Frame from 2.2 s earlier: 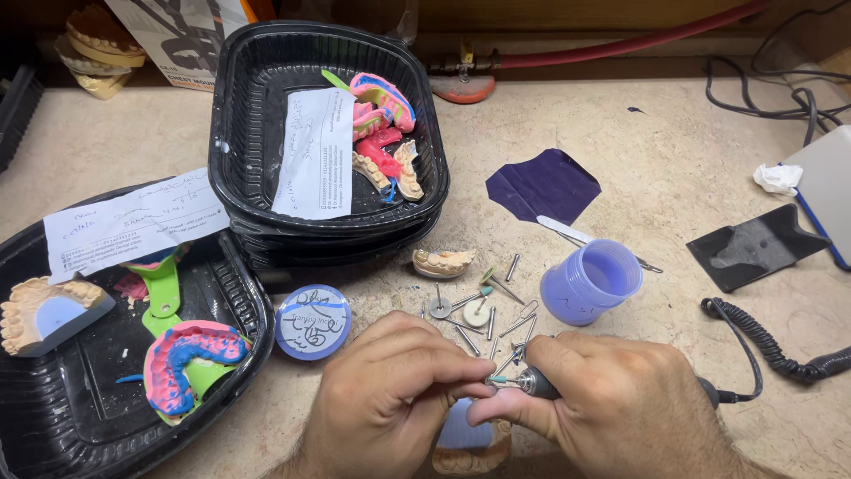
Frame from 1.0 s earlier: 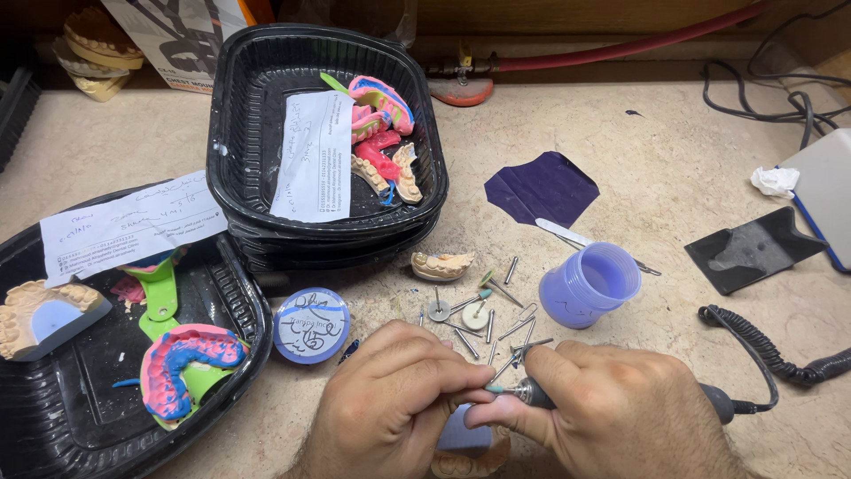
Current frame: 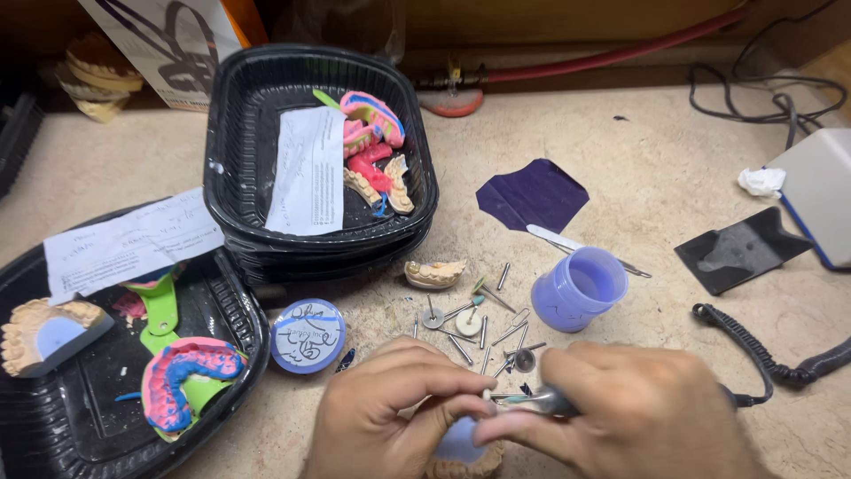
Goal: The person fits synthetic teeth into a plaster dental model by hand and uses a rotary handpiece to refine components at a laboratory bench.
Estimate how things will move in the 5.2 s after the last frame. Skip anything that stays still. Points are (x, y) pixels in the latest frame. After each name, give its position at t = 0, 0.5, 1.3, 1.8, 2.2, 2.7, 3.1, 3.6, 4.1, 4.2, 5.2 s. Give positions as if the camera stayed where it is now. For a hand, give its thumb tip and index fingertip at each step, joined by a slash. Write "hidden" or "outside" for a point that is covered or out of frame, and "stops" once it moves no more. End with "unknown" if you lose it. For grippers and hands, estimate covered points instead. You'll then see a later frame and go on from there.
dark gray rotary handpiece: (614, 399) (755, 375) (673, 372) stops
plaster dental model with blue base: (463, 448) (463, 448) (463, 448) (463, 448) (458, 454) (469, 441) (472, 442) (474, 441) (475, 442) (475, 441) (492, 377)
small white synthetic tooth: (488, 395) hidden hidden (475, 477) outside outside outside outside outside hidden hidden
left hand: (479, 406)/(474, 380) (464, 387)/(489, 401) (470, 405)/(490, 440) (471, 437)/outside outside/(436, 459) outside/(426, 436) outside/(431, 431) outside/(433, 429) outside/(435, 430) outside/(435, 429) (450, 430)/(466, 385)
right hand: (507, 435)/(574, 398) (726, 356)/(749, 303) (685, 349)/(727, 282) (512, 457)/(501, 412) (499, 470)/(488, 435) outside/(474, 467) outside/(488, 463) outside/(491, 476) outside outside (472, 458)/(506, 409)

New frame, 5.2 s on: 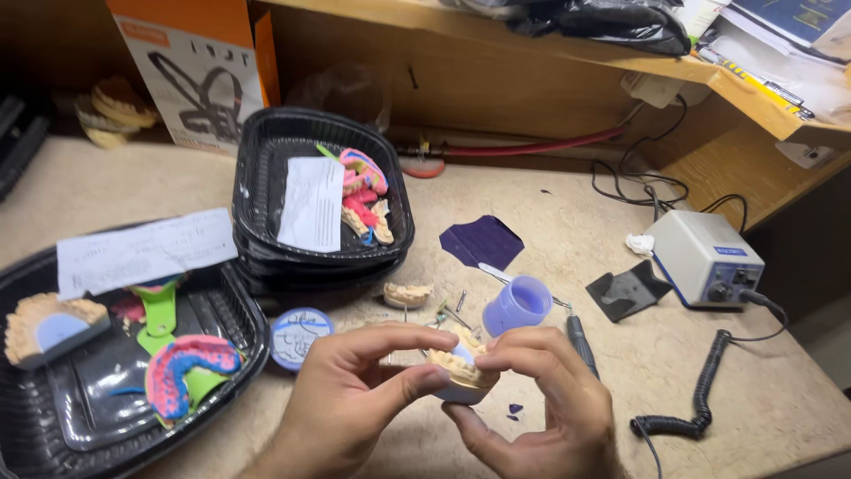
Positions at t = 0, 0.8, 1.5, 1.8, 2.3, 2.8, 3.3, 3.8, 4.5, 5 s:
plaster dental model with blue base: (461, 369) (462, 370) (454, 373) (451, 374) (429, 401) (430, 407) (429, 409) (430, 408) (425, 425) (424, 426)
small white synthetic tooth: hidden hidden hidden hidden hidden hidden hidden hidden (473, 425) (468, 385)
left hand: (443, 380)/(452, 352) (442, 395)/(455, 319) (455, 429)/(429, 388) (450, 402)/(431, 309) (434, 449)/(457, 355) (435, 457)/(460, 364) (430, 461)/(458, 364) (436, 457)/(458, 364) (418, 457)/(447, 375) (472, 407)/(479, 367)
right hand: (456, 407)/(485, 355) (489, 390)/(499, 366) (496, 403)/(506, 398) (477, 395)/(487, 358) (456, 440)/(445, 414) (461, 440)/(450, 420) (460, 446)/(454, 424) (461, 443)/(455, 418) (480, 441)/(476, 421) (486, 376)/(470, 378)

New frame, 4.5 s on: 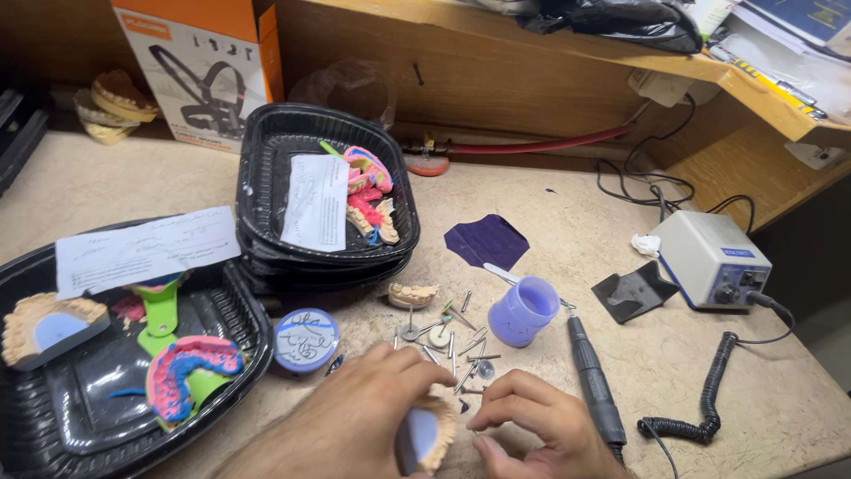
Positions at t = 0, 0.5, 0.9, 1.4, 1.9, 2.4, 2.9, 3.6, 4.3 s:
dark gray rotary handpiece: (593, 379) (593, 379) (593, 379) (593, 379) (681, 333) hidden hidden hidden hidden
small white synthetic tooth: (475, 432) (467, 395) hidden hidden hidden hidden hidden hidden hidden
left hand: (419, 465)/(448, 381) (474, 415)/(481, 374) (442, 403)/(467, 371) (472, 417)/(467, 378) (439, 408)/(447, 378) (441, 390)/(454, 366) (435, 393)/(448, 369) (428, 396)/(442, 374) (426, 379)/(440, 358)
right hand: (482, 448)/(477, 427) (487, 381)/(471, 384) (469, 386)/(454, 383) (608, 375)/(574, 347) (647, 353)/(641, 345) (514, 348)/(507, 357) (493, 368)/(488, 373) (491, 373)/(484, 377) (492, 359)/(484, 361)

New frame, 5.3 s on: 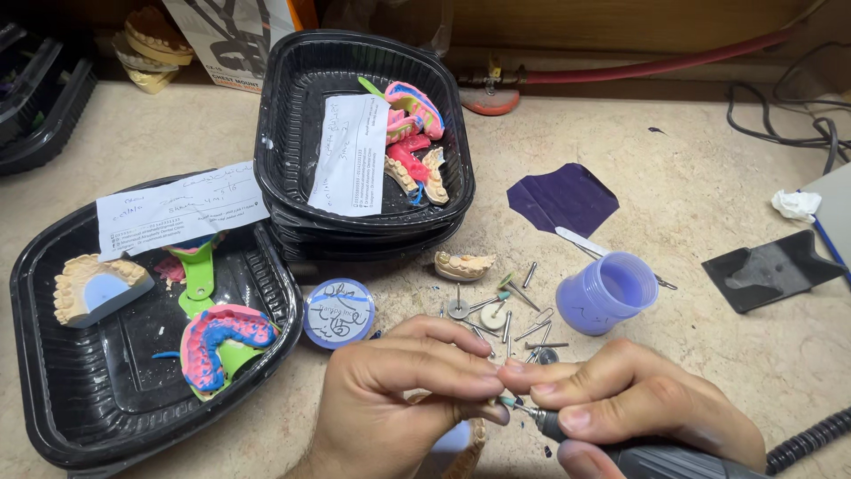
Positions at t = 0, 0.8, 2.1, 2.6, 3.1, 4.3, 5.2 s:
dark gray rotary handpiece: (645, 455) hidden hidden hidden hidden (745, 409) (706, 362)
left hand: (485, 410)/(489, 387) (447, 417)/(480, 413) (457, 414)/(485, 402) (490, 419)/(495, 396) (470, 420)/(493, 394) (477, 441)/(505, 413) (487, 471)/outside
right hand: (568, 418)/(580, 413) (597, 424)/(610, 435) (626, 401)/(616, 434) (584, 420)/(599, 419) (573, 404)/(565, 411) (759, 436)/(739, 400) (616, 421)/(583, 383)

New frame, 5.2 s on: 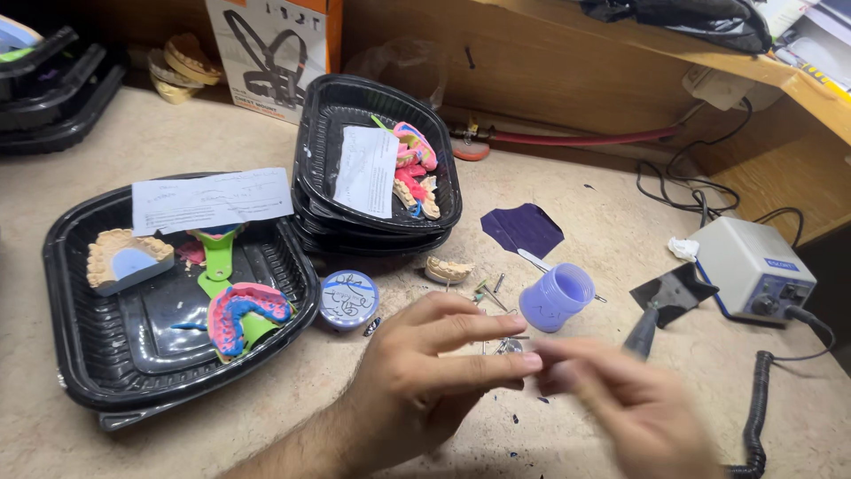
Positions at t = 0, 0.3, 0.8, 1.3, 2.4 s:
plaster dental model with blue base: hidden (441, 428) (435, 415) (433, 414) (435, 407)
left hand: (497, 378)/(532, 365) (475, 357)/(510, 316) (411, 439)/(425, 387) (433, 441)/(455, 363) (419, 438)/(459, 339)
right hand: (573, 373)/(548, 352) (512, 347)/(487, 334) (464, 435)/(449, 411) (457, 439)/(442, 414) outside

